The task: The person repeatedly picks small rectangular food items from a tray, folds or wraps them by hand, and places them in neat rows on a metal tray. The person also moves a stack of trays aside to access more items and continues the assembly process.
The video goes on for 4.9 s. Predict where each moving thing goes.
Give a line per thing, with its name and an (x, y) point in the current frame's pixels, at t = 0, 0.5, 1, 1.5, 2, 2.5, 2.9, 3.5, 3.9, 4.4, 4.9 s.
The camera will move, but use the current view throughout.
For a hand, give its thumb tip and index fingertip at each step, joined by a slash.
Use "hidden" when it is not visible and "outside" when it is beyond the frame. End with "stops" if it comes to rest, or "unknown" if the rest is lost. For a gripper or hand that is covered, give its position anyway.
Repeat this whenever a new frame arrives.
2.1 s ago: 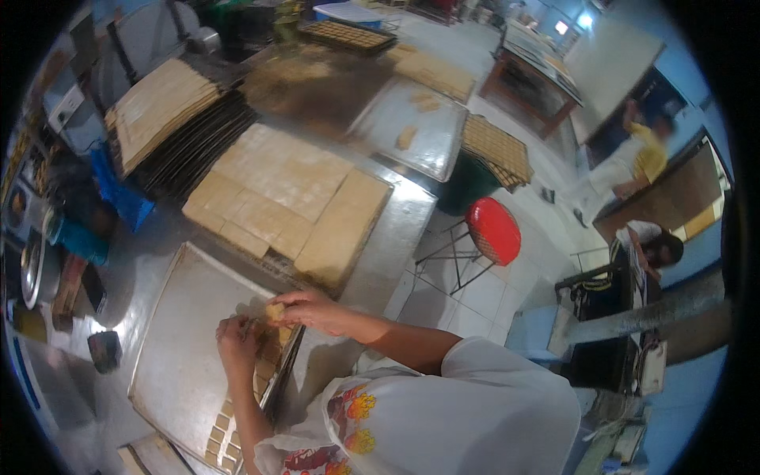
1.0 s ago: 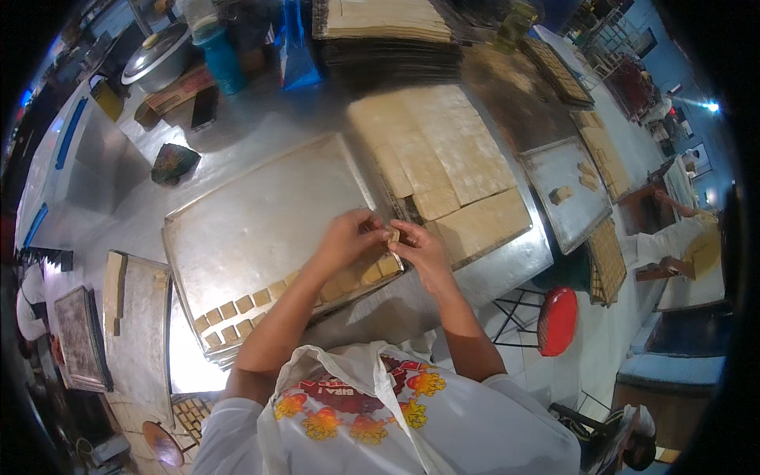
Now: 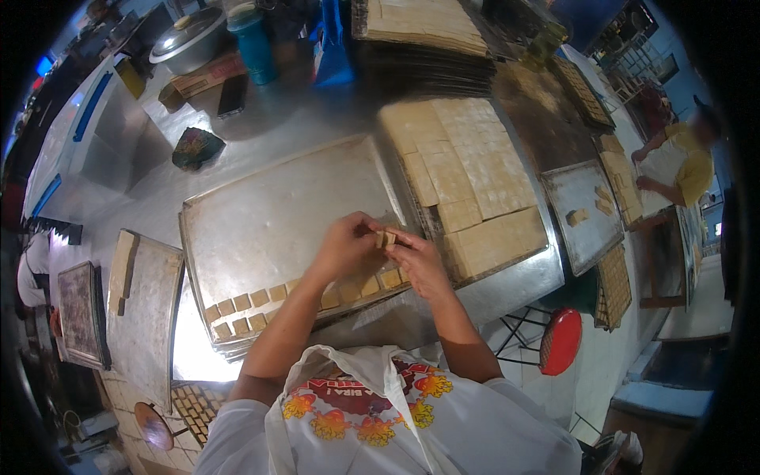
small stack of dough squares: (386, 240) (401, 240) (388, 239) (372, 246) hidden hidden hidden hidden hidden hidden hidden
stack of dough squares: hidden hidden hidden hidden hidden hidden hidden (127, 299) (128, 302) (275, 227) (274, 219)
short block of stacked dough squares: hidden hidden hidden hidden hidden hidden hidden hidden hidden (281, 249) (333, 177)
left hand: (374, 237)/(372, 230) (368, 240)/(368, 219) (354, 240)/(351, 232) (332, 244)/(332, 236) (320, 242)/(322, 233) (240, 310)/(240, 303) (178, 323)/(176, 315) (128, 296)/(116, 290) (131, 296)/(125, 302) (277, 239)/(266, 216) (276, 223)/(275, 203)
right hand: (389, 247)/(386, 230) (408, 245)/(409, 236) (395, 241)/(393, 228) (367, 257)/(365, 237) (370, 275)/(360, 253) (194, 470)/(167, 459) (197, 434)/(170, 425) (382, 236)/(373, 221) (379, 232)/(376, 217) (284, 226)/(286, 214) (329, 172)/(328, 172)

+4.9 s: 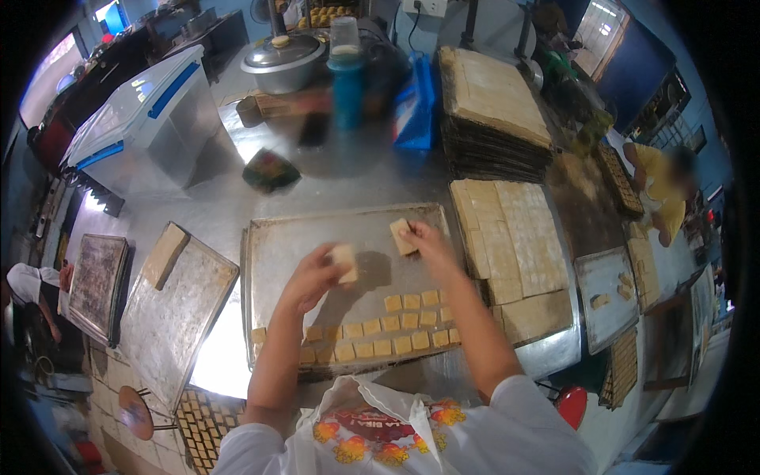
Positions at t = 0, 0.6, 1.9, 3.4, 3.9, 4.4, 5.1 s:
stack of dough squares: (344, 262) (377, 300) (413, 305) (398, 305) (369, 311) (368, 309) (364, 304)
short block of stacked dough squares: (403, 236) (411, 221) stops
left hand: (348, 267)/(346, 247) (369, 310)/(371, 289) (364, 298)/(364, 287) (359, 308)/(359, 297) (353, 311)/(353, 303) (330, 305)/(335, 292) (322, 307)/(323, 303)
right hand: (400, 231)/(397, 230) (377, 303)/(371, 287) (411, 315)/(410, 294) (391, 311)/(390, 294) (368, 315)/(363, 298) (372, 309)/(366, 297) (360, 306)/(362, 295)

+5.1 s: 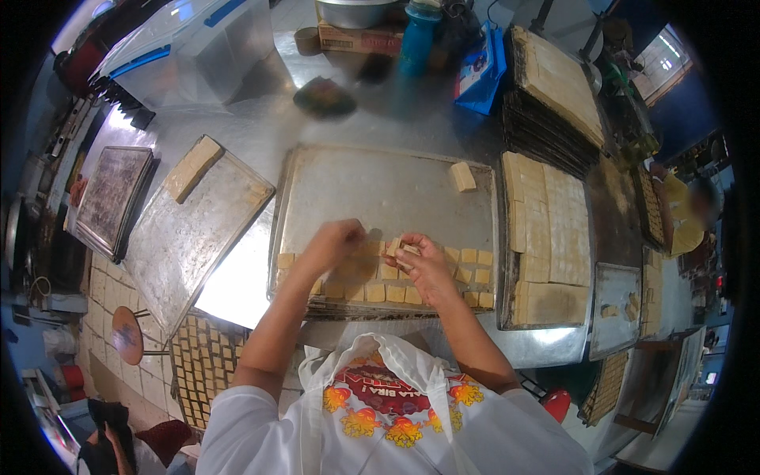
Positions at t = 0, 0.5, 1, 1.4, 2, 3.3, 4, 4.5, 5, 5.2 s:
stack of dough squares: (401, 248) (366, 244) (357, 248) (353, 246) (341, 239) hidden hidden (337, 185) (350, 219) (349, 220)
left hand: (357, 244)/(358, 240) (353, 243)/(353, 235) (331, 239)/(335, 231) (312, 234)/(312, 226) (322, 242)/(319, 234) (282, 217)/(281, 208) (293, 229)/(292, 219) (299, 246)/(301, 226) (340, 224)/(337, 211) (340, 221)/(337, 209)
right hand: (398, 250)/(401, 239) (364, 249)/(365, 242) (361, 244)/(356, 236) (361, 241)/(345, 229) (334, 252)/(331, 229) (172, 351)/(153, 346) (241, 386)/(194, 359) (334, 181)/(325, 167) (348, 231)/(344, 206) (346, 233)/(344, 208)

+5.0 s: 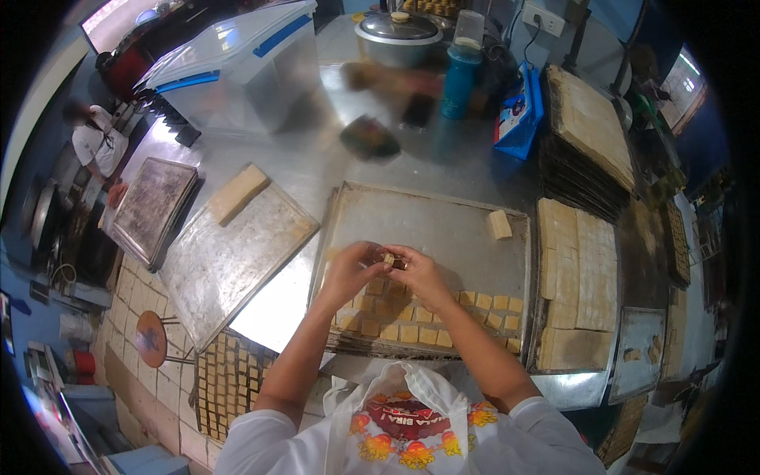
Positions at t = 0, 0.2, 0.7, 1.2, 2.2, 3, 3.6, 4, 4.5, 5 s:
stack of dough squares: (391, 260) (390, 262) (385, 257) (387, 261) (394, 259) (409, 266) hidden hidden hidden hidden
short block of stacked dough squares: (500, 224) (500, 224) (500, 224) (500, 224) (500, 224) (500, 224) (499, 220) (479, 230) (470, 269) (472, 281)
left hand: (381, 264)/(379, 252) (381, 262)/(378, 250) (373, 260)/(374, 248) (346, 248)/(348, 236) (372, 247)/(372, 242) (383, 263)/(384, 256) (373, 269)/(379, 252) (406, 261)/(411, 247) (456, 266)/(456, 252) (455, 267)/(450, 260)
right hand: (388, 272)/(386, 247) (386, 274)/(385, 249) (385, 268)/(388, 254) (390, 263)/(388, 251) (401, 258)/(399, 254) (408, 273)/(407, 258) (474, 234)/(482, 220) (480, 235)/(487, 224) (480, 267)/(474, 257) (474, 281)/(471, 264)

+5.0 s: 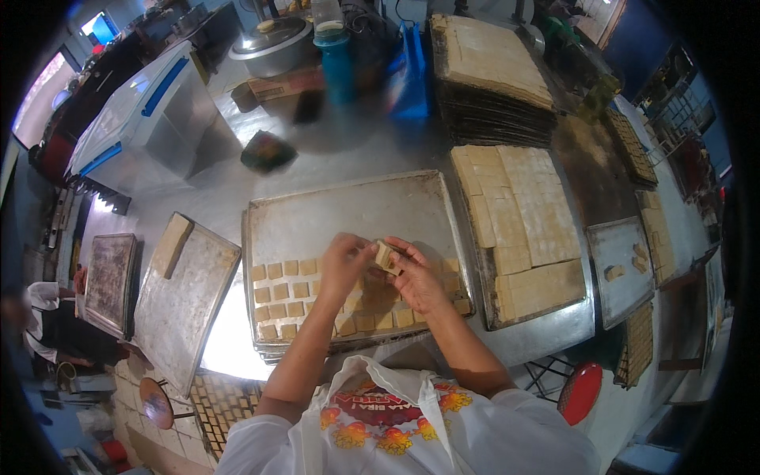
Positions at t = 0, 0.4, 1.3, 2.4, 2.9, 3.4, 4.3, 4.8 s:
short block of stacked dough squares: (387, 258) (390, 257) (397, 254) (407, 255) (406, 255) (418, 253) (435, 257) (457, 252)
left hand: (373, 248)/(366, 243) (370, 256)/(368, 247) (342, 269)/(344, 255) (355, 252)/(358, 247) (389, 253)/(388, 246) (374, 246)/(376, 241) (397, 244)/(397, 238) (413, 242)/(411, 236)
right hand: (394, 256)/(388, 240) (383, 262)/(381, 246) (405, 255)/(396, 242) (404, 261)/(402, 244) (397, 264)/(396, 246) (417, 259)/(410, 244) (435, 252)/(436, 248) (463, 246)/(462, 242)

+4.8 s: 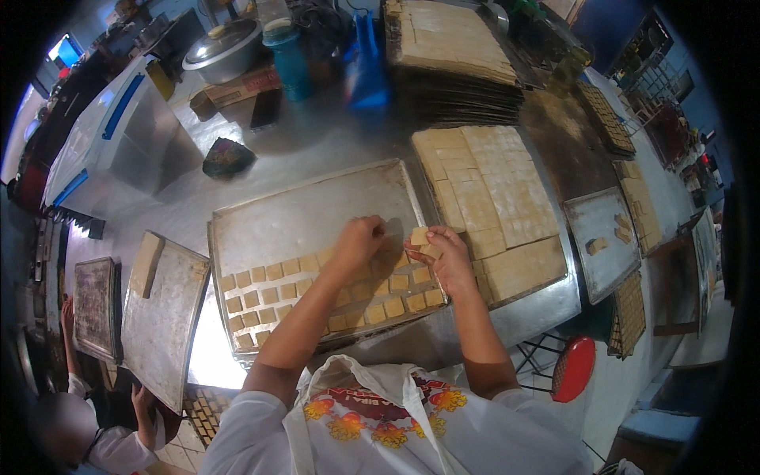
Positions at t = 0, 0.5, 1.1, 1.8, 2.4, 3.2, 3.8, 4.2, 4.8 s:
short block of stacked dough squares: (424, 241) (438, 245) (430, 232) (425, 219) (410, 222) (397, 226) (382, 229) (404, 225) (362, 230)
left hand: (379, 234)/(377, 229) (407, 231)/(405, 224) (380, 245)/(375, 230) (416, 215)/(416, 209) (397, 215)/(398, 209) (384, 221)/(383, 215) (358, 223)/(360, 216) (358, 235)/(355, 227) (350, 229)/(347, 225)
right hand: (431, 234)/(430, 230) (443, 236)/(434, 228) (432, 235)/(428, 219) (428, 222)/(423, 209) (420, 224)/(411, 213) (399, 232)/(392, 216) (384, 234)/(377, 215) (406, 229)/(402, 216) (368, 233)/(365, 229)

